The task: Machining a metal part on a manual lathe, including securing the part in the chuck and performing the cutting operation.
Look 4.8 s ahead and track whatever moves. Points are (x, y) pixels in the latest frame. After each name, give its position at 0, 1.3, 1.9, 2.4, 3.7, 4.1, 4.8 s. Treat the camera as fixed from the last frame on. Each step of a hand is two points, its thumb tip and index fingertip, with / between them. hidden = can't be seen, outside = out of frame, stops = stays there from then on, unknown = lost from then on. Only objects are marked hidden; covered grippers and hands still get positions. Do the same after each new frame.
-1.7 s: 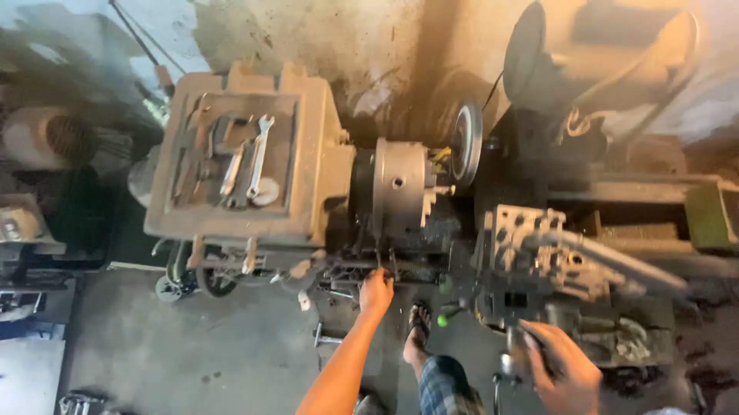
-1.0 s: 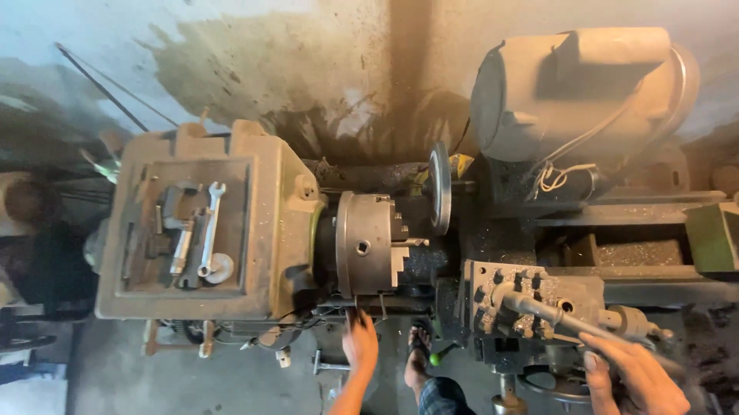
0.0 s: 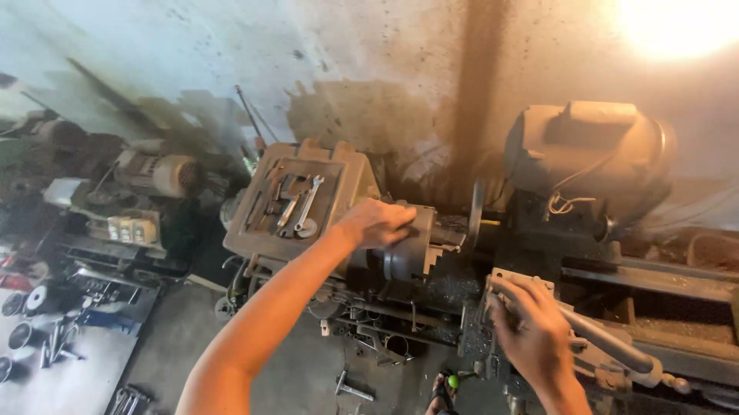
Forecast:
T-handle chuck key: hidden (406, 229) (402, 244) (408, 223) (402, 226) (417, 214) (406, 219)
left hand: (409, 231)/(397, 221) (457, 279)/(447, 242) (409, 185)/(409, 162) (441, 269)/(422, 294) (401, 242)/(373, 249) (438, 232)/(423, 232) (408, 235)/(384, 239)
right hand: (492, 298)/(493, 279) (367, 217)/(349, 197) (472, 222)/(478, 217) (462, 257)/(463, 255) (400, 293)/(405, 301) (367, 290)/(368, 289) outside

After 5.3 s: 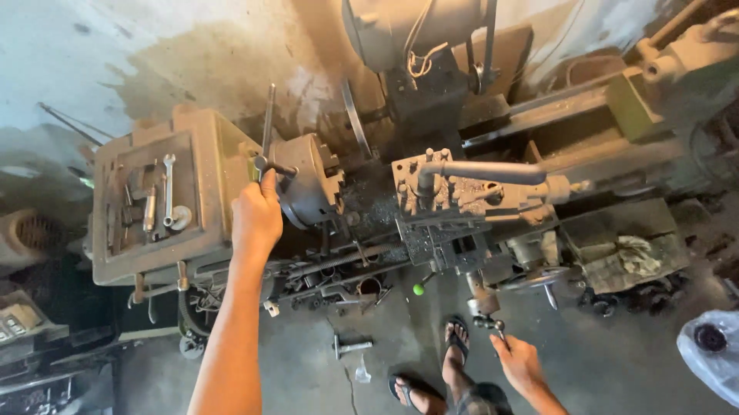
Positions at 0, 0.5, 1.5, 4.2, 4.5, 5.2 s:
T-handle chuck key: (262, 164) (262, 164) (262, 167) (250, 182) (270, 170) (259, 163)
long metal shaft assembly with side arm: hidden hidden hidden hidden (367, 274) (368, 167)
left hand: (269, 174)/(278, 208) (269, 171)/(278, 209) (275, 171)/(278, 210) (254, 178)/(246, 187) (273, 174)/(257, 170) (268, 167)/(264, 166)
right hand: (498, 336)/(505, 360) (500, 327)/(507, 344) (480, 330)/(482, 333) unknown

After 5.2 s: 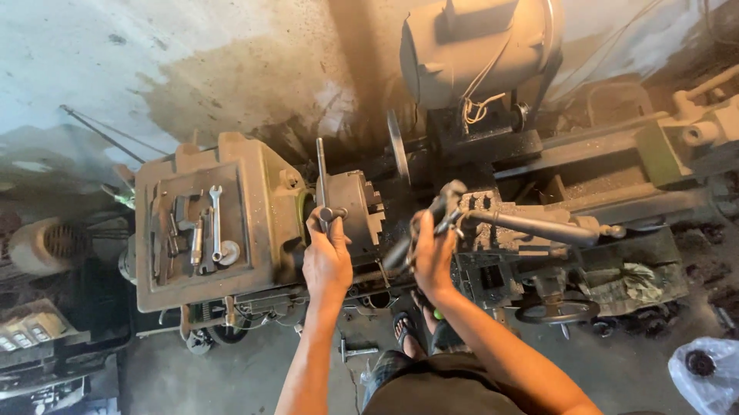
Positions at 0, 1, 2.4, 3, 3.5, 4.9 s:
T-handle chuck key: (326, 214) hidden (326, 213) (327, 215) (350, 166) (326, 211)
long metal shaft assembly with side arm: (430, 224) (426, 182) (431, 185) (426, 184) (420, 184) (406, 198)
left hand: (337, 222)/(328, 215) (369, 151)/(376, 158) (328, 183)/(295, 220) (336, 194)/(305, 223) (372, 189)/(364, 190) (337, 206)/(332, 212)
right hand: (419, 215)/(411, 221) (439, 161)/(418, 175) (445, 167)/(445, 177) (440, 168)/(442, 179) (442, 167)/(428, 179) (402, 187)/(405, 195)

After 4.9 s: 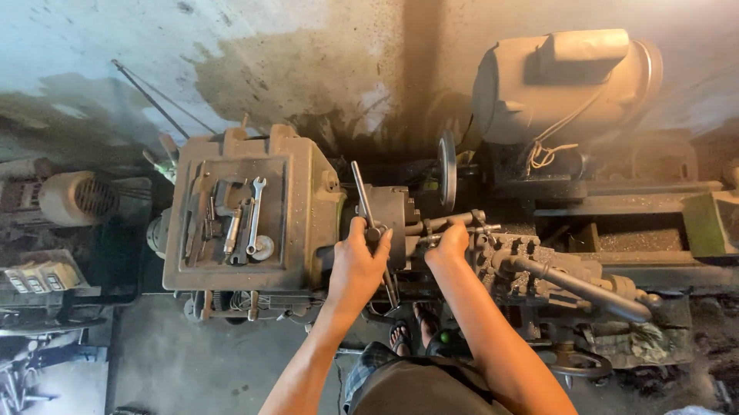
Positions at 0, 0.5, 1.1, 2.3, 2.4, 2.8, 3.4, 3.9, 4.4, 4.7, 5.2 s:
T-handle chuck key: (373, 234) (371, 231) (376, 231) (377, 233) (377, 228) (373, 235) (377, 236) (377, 235) (376, 236) (377, 237) (371, 251)
round metal lathe chuck: (386, 224) (386, 224) (386, 224) (386, 224) (386, 224) (386, 224) (386, 224) (386, 224) (386, 224) (386, 224) (385, 241)
left hand: (386, 232)/(378, 235) (387, 247)/(395, 251) (334, 235)/(327, 239) (384, 214)/(357, 214) (389, 219)/(369, 208) (405, 293)/(388, 276) (411, 156)/(399, 189) (380, 306)/(389, 273) (331, 261)/(344, 284) (346, 266)/(352, 267) (360, 268)/(354, 261)
right hand: (447, 217)/(445, 224) (441, 222)/(446, 227) (447, 232)/(454, 238) (446, 228)/(451, 233) (446, 227)/(452, 232) (446, 224)/(451, 230) (447, 227)/(451, 231) (453, 233)/(448, 226) (445, 229)/(446, 232) (455, 224)/(453, 235) (384, 246)/(386, 218)

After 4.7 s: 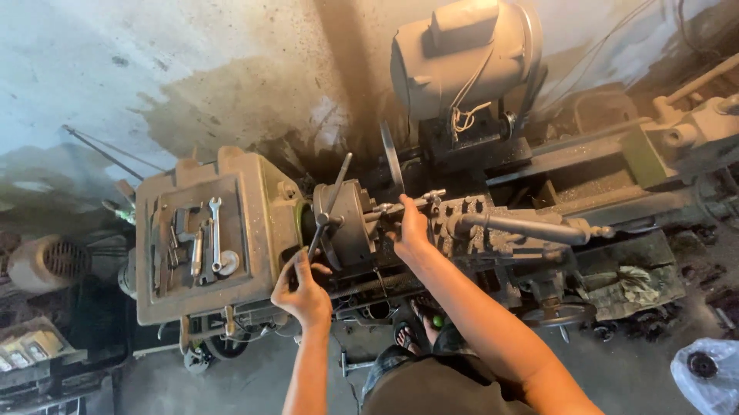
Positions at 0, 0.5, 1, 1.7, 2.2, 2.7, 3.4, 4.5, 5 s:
T-handle chuck key: (323, 218) (320, 231) (320, 217) (317, 217) (330, 220) (375, 298) hidden hidden hidden
left hand: (299, 250)/(306, 250) (312, 249)/(306, 245) (291, 238)/(296, 241) (301, 232)/(290, 232) (324, 241)/(320, 236) (372, 309)/(370, 308) (375, 281)/(373, 285) (372, 188)/(371, 177) (373, 187)/(372, 176)
right hand: (401, 195)/(406, 210) (322, 217)/(313, 188) (343, 197)/(347, 193) (343, 202)/(348, 202) (345, 234)/(320, 193) (553, 248)/(556, 239) (518, 249)/(516, 243) (422, 175)/(417, 170) (420, 177)/(416, 170)

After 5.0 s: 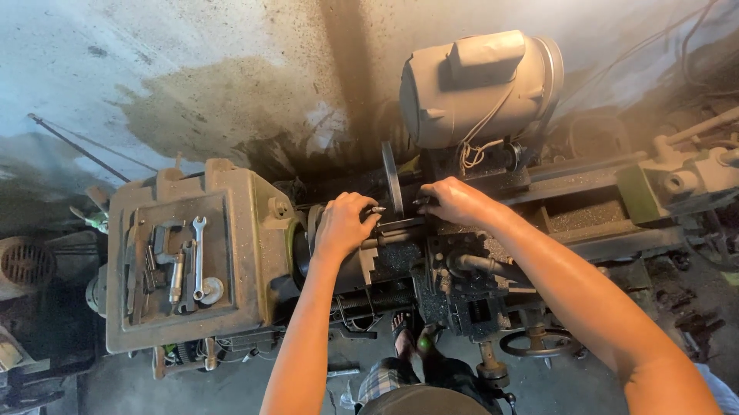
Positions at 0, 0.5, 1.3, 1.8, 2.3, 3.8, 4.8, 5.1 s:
round metal lathe chuck: (345, 251) (344, 251) (345, 253) (355, 251) (367, 264) (363, 264) stops
cross-slide crank handle with dial: (494, 379) (494, 379) (494, 379) (494, 379) (492, 384) (475, 392) (487, 384) (482, 382)
left hand: (376, 218)/(376, 206) (376, 218)/(376, 206) (381, 221)/(379, 210) (385, 218)/(384, 209) (391, 219)/(389, 213) (391, 226)/(388, 218) (396, 227)/(390, 219) (389, 228)/(390, 219)
right hand: (427, 212)/(423, 203) (426, 211)/(424, 204) (414, 206)/(428, 202) (639, 323)/(630, 312) (483, 391)/(503, 370) (458, 386)/(477, 398) (499, 406)/(496, 408) (475, 400)/(472, 392)

